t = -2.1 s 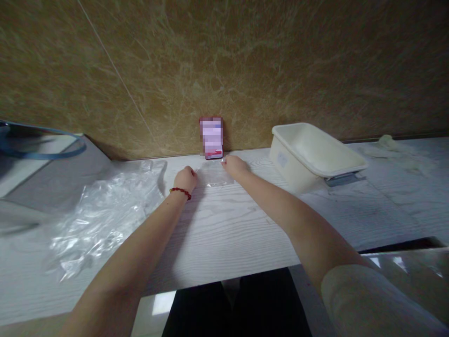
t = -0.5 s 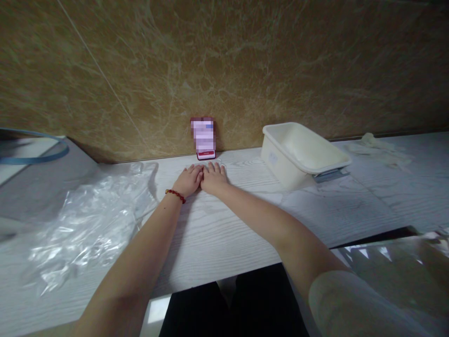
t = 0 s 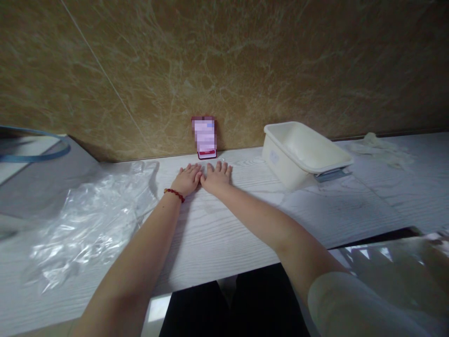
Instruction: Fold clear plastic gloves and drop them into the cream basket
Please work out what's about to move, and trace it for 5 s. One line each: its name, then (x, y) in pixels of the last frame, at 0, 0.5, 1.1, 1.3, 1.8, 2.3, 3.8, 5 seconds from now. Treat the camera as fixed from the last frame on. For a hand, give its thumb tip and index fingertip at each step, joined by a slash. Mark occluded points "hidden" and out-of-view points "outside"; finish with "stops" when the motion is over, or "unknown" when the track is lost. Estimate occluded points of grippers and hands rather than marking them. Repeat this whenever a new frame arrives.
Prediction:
clear plastic glove: (207, 176) (206, 175) (210, 174) (210, 174) (210, 173) (222, 171) (217, 193) (218, 191)
left hand: (200, 173)/(201, 167) (200, 177)/(199, 167) (197, 176)/(190, 166) (191, 171)/(186, 161) (214, 190)/(213, 177) (213, 172)/(217, 171) (199, 190)/(197, 188) (208, 192)/(209, 184)
right hand: (202, 175)/(210, 164) (205, 175)/(213, 164) (227, 169)/(236, 161) (227, 177)/(226, 172) (224, 183)/(224, 184) (234, 164)/(233, 157) (228, 183)/(230, 184) (224, 182)/(224, 179)

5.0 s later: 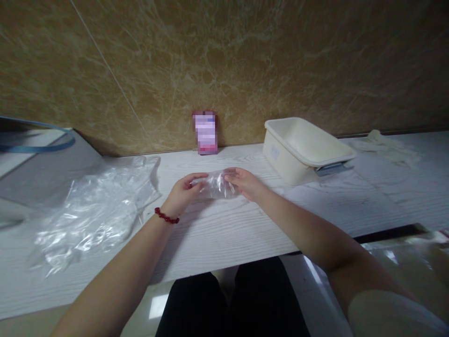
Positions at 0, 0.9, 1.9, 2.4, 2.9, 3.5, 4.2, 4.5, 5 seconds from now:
clear plastic glove: (217, 184) (220, 181) (290, 125) (297, 139) hidden hidden hidden hidden hidden
clear plastic glove: hidden hidden hidden hidden hidden hidden hidden (103, 199) (85, 210)
left hand: (207, 185)/(208, 177) (215, 197)/(212, 169) (208, 176)/(206, 166) (208, 178)/(208, 169) (209, 178)/(210, 171) (212, 182)/(214, 178) (131, 214)/(128, 199) (108, 212)/(99, 201) (65, 190)/(67, 192)
right hand: (224, 176)/(224, 173) (235, 163)/(233, 170) (300, 118)/(302, 113) (294, 140)/(295, 138) (295, 142)/(298, 136) (290, 136)/(294, 132) (261, 232)/(255, 230) (260, 229)/(256, 227) (264, 224)/(261, 222)

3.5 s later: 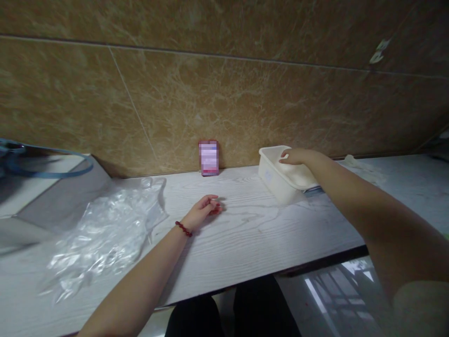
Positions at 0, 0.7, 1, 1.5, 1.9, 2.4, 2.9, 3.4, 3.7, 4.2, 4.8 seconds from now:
clear plastic glove: hidden hidden (116, 221) (102, 232) (79, 223) (104, 251) (182, 226) (218, 221) (234, 222) (231, 223) (237, 227)
left hand: (217, 203)/(217, 199) (142, 234)/(139, 220) (120, 233)/(111, 222) (90, 214)/(89, 215) (67, 186)/(63, 190) (119, 196)/(119, 201) (187, 194)/(183, 200) unknown
right hand: (280, 162)/(283, 160) (260, 248)/(255, 247) (260, 246)/(256, 244) (263, 241)/(260, 240) (248, 236)/(244, 235) (228, 230)/(225, 231) (197, 224)/(209, 197) (216, 203)/(214, 207) (234, 200)/(229, 205) (239, 206)/(236, 207) (229, 217)/(234, 217)

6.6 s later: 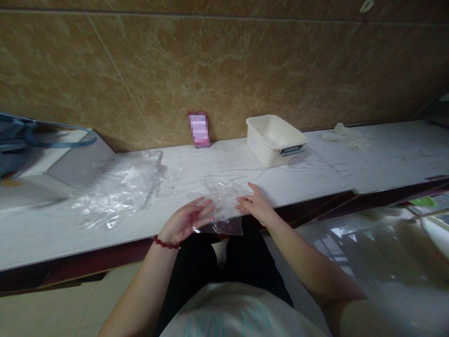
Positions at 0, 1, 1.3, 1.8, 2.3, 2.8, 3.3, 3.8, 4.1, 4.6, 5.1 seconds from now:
clear plastic glove: (220, 206) (223, 148) (220, 137) (221, 166) (223, 174) stops
left hand: (204, 208)/(206, 199) (207, 140)/(208, 135) (205, 126)/(205, 122) (209, 173)/(209, 166) (208, 179)/(204, 171) (237, 181)/(232, 170) unknown
right hand: (238, 198)/(247, 184) (230, 131)/(227, 131) (228, 129)/(228, 122) (232, 176)/(229, 166) (238, 172)/(237, 169) (233, 162)/(233, 164) (228, 159)/(230, 159) (230, 158)/(229, 152) (230, 157)/(230, 156) (229, 159)/(229, 156) (230, 156)/(232, 151)

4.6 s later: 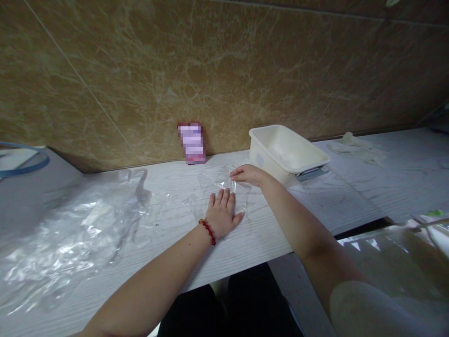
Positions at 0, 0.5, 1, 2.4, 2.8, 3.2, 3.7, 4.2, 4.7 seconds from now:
right hand: (231, 180)/(230, 177) (232, 177)/(233, 171) (232, 175)/(232, 175) (237, 169)/(231, 172) (244, 169)/(236, 166) (252, 193)/(246, 185) (248, 183)/(247, 179) (242, 185)/(252, 166) (247, 184)/(253, 170)

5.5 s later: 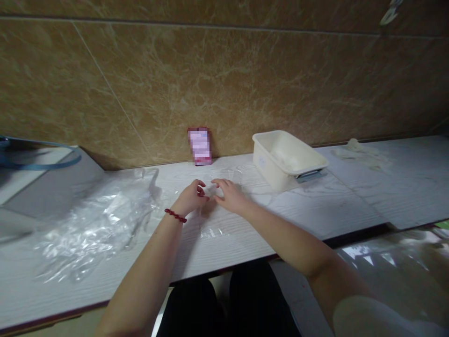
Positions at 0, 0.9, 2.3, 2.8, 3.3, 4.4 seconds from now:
left hand: (208, 198)/(205, 187) (208, 204)/(209, 195) (205, 211)/(206, 196) (212, 200)/(214, 189) (213, 192)/(213, 184) (236, 203)/(237, 194)
right hand: (215, 197)/(210, 184) (219, 202)/(214, 205) (241, 195)/(231, 198) (250, 183)/(254, 179) (248, 177)/(247, 177) (239, 172)/(236, 175)

